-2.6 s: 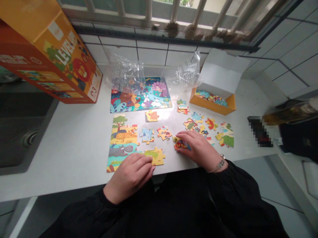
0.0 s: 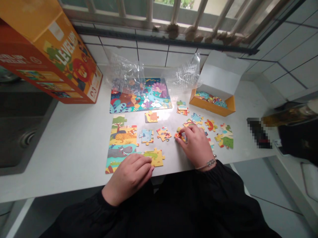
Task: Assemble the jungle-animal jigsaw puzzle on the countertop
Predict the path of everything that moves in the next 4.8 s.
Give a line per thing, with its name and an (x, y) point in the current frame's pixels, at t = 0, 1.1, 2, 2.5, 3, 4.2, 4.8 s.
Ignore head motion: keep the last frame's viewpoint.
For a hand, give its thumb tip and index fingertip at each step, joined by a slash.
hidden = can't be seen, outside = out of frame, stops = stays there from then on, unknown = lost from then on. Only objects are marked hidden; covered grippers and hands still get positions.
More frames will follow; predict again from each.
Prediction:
red lion face puzzle piece: (210, 125) (179, 143) (169, 154) (220, 133) (173, 152) (182, 148) (182, 148)
right hand: (179, 138)/(180, 135) (183, 151)/(177, 145) (176, 160)/(168, 155) (220, 136)/(223, 130) (180, 160)/(174, 155) (230, 141)/(232, 137) (216, 136)/(224, 135)

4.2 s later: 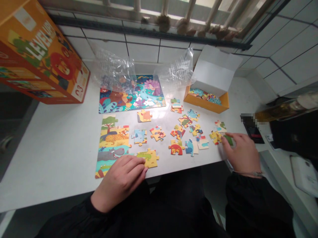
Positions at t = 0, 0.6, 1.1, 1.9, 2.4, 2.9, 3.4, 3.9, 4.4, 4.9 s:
mostly yellow puzzle piece: (216, 137) (215, 135) (192, 132) (160, 156) (159, 155) (170, 149) (218, 135) (221, 137) stops
left hand: (143, 170)/(145, 170) (143, 170)/(145, 171) (143, 170)/(145, 171) (143, 170)/(144, 172) (143, 170)/(144, 171) (143, 171)/(144, 172) (143, 172)/(144, 173) (144, 172)/(144, 172) (143, 173)/(144, 173) (143, 182)/(144, 184)
right hand: (223, 138)/(226, 134) (210, 134)/(218, 132) (196, 129)/(196, 126) (163, 149)/(159, 147) (163, 163)/(158, 151) (171, 155)/(176, 151) (214, 134)/(215, 134) (215, 134)/(216, 134) (216, 135)/(215, 134) (218, 135)/(217, 134)

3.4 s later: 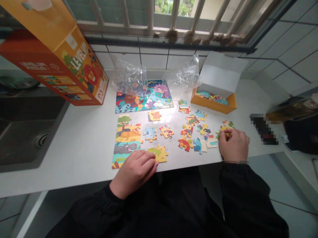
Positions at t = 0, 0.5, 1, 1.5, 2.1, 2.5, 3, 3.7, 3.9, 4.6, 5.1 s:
partly assembled savanna puzzle section: (127, 139) (127, 139) (127, 139) (127, 139) (127, 140) (117, 144) (118, 142) (121, 143) stops
orange striped puzzle piece with red edge: (184, 110) (184, 110) (184, 110) (184, 110) (184, 110) (184, 110) (184, 110) (184, 110) (184, 110) (190, 113) (185, 146)
left hand: (154, 164)/(155, 165) (155, 164)/(155, 165) (155, 164)/(155, 165) (154, 173)/(155, 175) (158, 170)/(160, 155) (150, 172)/(152, 156) (131, 161)/(126, 148) stops
right hand: (223, 132)/(224, 133) (224, 133)/(225, 133) (225, 134)/(224, 133) (227, 134)/(226, 133) (226, 134)/(225, 134) (226, 134)/(225, 134) (227, 134)/(226, 133) (213, 129)/(212, 126) (193, 119)/(194, 108) (190, 118)/(197, 100) (184, 157)/(197, 143)

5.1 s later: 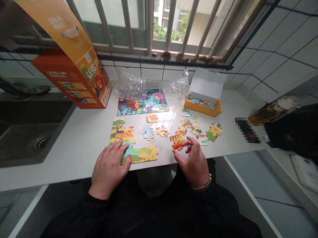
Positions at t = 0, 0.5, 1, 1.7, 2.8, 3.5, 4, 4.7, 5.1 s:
orange striped puzzle piece with red edge: (178, 141) (165, 154) (166, 154) (166, 154) (168, 156) (172, 123) stops
right hand: (177, 150)/(187, 137) (167, 162)/(169, 153) (167, 162)/(170, 155) (167, 162)/(171, 156) (173, 162)/(172, 160) (178, 127)/(176, 128) (178, 158)/(176, 151) (192, 155)/(188, 150) (213, 138)/(216, 132)

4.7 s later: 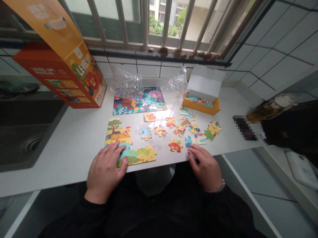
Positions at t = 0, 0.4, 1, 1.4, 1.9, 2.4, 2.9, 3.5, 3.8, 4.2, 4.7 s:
yellow puzzle piece with red and dark patches: (179, 131) (179, 131) (179, 131) (179, 131) (179, 131) (179, 131) (179, 131) (164, 149) (159, 153) stops
mostly yellow puzzle piece: (213, 129) (213, 129) (208, 123) (209, 117) (202, 121) (205, 122) (208, 122) stops
right hand: (190, 154)/(186, 150) (212, 137)/(214, 131) (206, 127)/(212, 122) (213, 118)/(212, 119) (199, 121)/(198, 120) (197, 124)/(194, 121) (181, 136)/(182, 133) (170, 154)/(166, 149) (164, 159)/(159, 157) stops

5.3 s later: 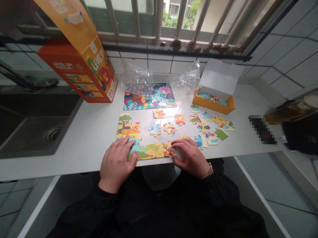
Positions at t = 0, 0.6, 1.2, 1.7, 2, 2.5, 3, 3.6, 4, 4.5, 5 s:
yellow puzzle piece with red and dark patches: (169, 149) (171, 148) (200, 131) (201, 130) (200, 129) (192, 129) stops
left hand: (134, 152)/(134, 142) (134, 153)/(135, 142) (132, 154)/(132, 149) stops
right hand: (175, 155)/(172, 149) (174, 153)/(174, 147) (198, 139)/(210, 144) (201, 135)/(210, 137) (201, 136)/(203, 134) (236, 134)/(235, 134) (262, 141)/(242, 144) (257, 138)/(238, 143) (250, 135)/(235, 140) (246, 134)/(233, 141) (242, 133)/(231, 141)

